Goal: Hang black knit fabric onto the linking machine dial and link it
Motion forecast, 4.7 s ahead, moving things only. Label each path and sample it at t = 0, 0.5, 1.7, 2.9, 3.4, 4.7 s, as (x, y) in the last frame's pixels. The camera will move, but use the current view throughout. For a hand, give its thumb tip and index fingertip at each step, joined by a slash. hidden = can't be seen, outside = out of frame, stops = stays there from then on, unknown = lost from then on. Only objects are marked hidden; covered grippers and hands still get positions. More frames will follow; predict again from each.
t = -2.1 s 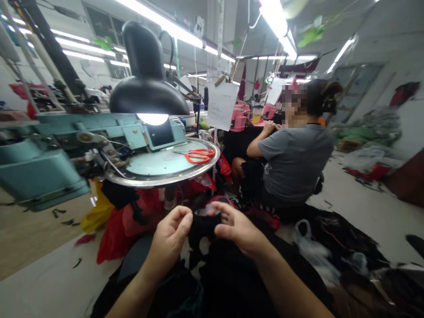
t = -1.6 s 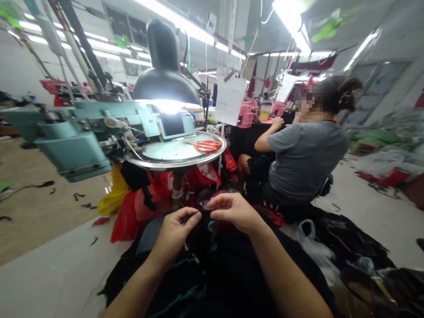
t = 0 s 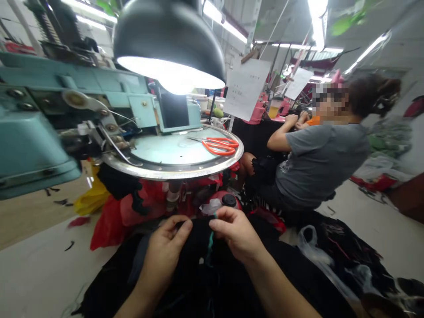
black knit fabric with teal edge yarn: (199, 243) (171, 202) (145, 214) (169, 219) (183, 219) (200, 223)
left hand: (193, 221)/(191, 222) (162, 192)/(160, 192) (134, 200)/(140, 206) (164, 197)/(169, 202) (182, 195)/(184, 202) (209, 199)/(208, 202)
right hand: (208, 224)/(214, 220) (182, 186)/(182, 189) (162, 190)/(164, 210) (186, 202)/(191, 203) (202, 208)/(206, 207) (208, 223)/(208, 216)

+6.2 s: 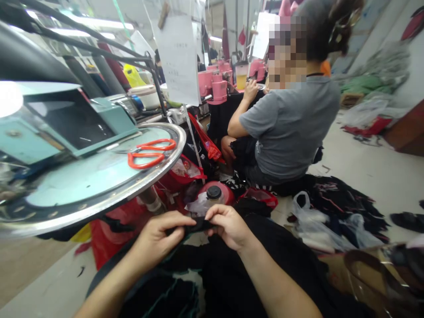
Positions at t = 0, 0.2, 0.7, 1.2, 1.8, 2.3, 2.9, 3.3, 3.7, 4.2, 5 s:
black knit fabric with teal edge yarn: (195, 231) (195, 233) (200, 232) (201, 231) (201, 232) (199, 230) (196, 233) (195, 235) (188, 244) (171, 243) outside
left hand: (184, 226)/(196, 227) (185, 228)/(196, 228) (186, 229)/(200, 232) (185, 229)/(198, 235) (185, 230)/(199, 233) (185, 230)/(198, 234) (185, 231)/(189, 218) (185, 235)/(191, 224) (187, 227)/(192, 229) (167, 262)/(172, 218) outside/(29, 260)
right hand: (207, 221)/(207, 219) (206, 224)/(204, 221) (206, 225)/(209, 224) (205, 223)/(203, 210) (205, 225)/(202, 218) (199, 240)/(202, 209) (204, 226)/(201, 214) (203, 229)/(200, 216) (207, 223)/(201, 209) (178, 228)/(173, 227) outside

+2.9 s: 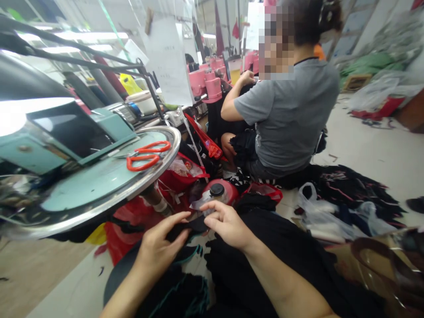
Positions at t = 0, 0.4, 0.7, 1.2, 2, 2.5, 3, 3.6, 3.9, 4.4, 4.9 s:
black knit fabric with teal edge yarn: (195, 229) (195, 231) (189, 239) (172, 238) (16, 300) outside outside outside (23, 284) (5, 289) (10, 289)
left hand: (186, 228)/(188, 215) (185, 230)/(191, 220) (186, 223)/(193, 225) (167, 256)/(172, 216) (18, 274)/(47, 259) outside/(58, 256) outside/(32, 259) outside/(26, 260) (31, 250)/(44, 254) outside/(7, 258) (4, 271)/(18, 254)
right hand: (203, 221)/(200, 211) (203, 224)/(199, 212) (205, 218)/(199, 206) (177, 225)/(172, 224) (8, 279)/(5, 279) unknown

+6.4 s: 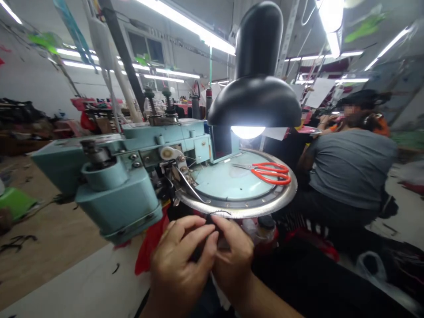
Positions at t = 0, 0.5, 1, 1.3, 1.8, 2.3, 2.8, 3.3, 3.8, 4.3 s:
black knit fabric with teal edge yarn: (205, 243) (207, 241) (213, 241) (214, 239) (215, 237) (219, 237) (221, 237) (223, 236) (221, 246) (223, 250)
left hand: (208, 233)/(210, 227) (201, 219)/(211, 213) (204, 219)/(213, 212) (207, 224)/(215, 212) (211, 223)/(220, 215) (217, 220)/(224, 215) (217, 219)/(223, 214) (222, 214)/(222, 214) (222, 222)/(231, 217) (211, 237)/(199, 217)
right hand: (209, 232)/(210, 220) (219, 229)/(215, 224) (225, 227)/(220, 222) (225, 226)/(220, 221) (231, 223)/(223, 228) (237, 220)/(226, 235) (238, 219)/(227, 233) (237, 220)/(226, 228) (235, 221)/(225, 230) (251, 235)/(245, 231)

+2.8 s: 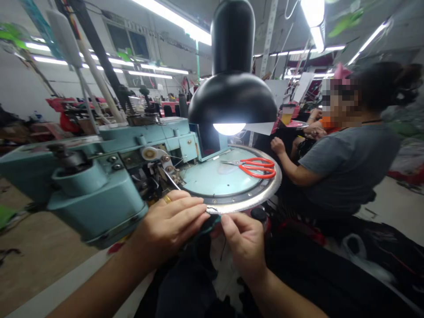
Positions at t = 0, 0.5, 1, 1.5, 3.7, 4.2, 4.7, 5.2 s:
black knit fabric with teal edge yarn: (208, 234) (209, 234) (208, 243) (210, 247) (197, 239) (197, 240) (194, 244) (195, 246)
left hand: (203, 217)/(208, 212) (208, 212)/(208, 212) (209, 220)/(216, 214) (199, 235)/(185, 217) (172, 214)/(157, 205) (175, 216)/(156, 205) (172, 221)/(154, 210) (174, 220)/(156, 207)
right hand: (223, 216)/(213, 230) (222, 217)/(212, 225) (221, 218)/(212, 228) (240, 230)/(234, 226) unknown

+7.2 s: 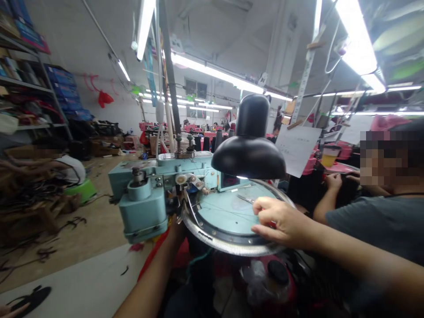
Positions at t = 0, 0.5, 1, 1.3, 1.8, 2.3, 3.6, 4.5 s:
black knit fabric with teal edge yarn: hidden (182, 253) (164, 305) (166, 315) outside outside outside outside
right hand: (253, 227)/(269, 234) (241, 209)/(233, 193) (157, 293)/(162, 279) (170, 263)/(166, 280) outside outside outside outside

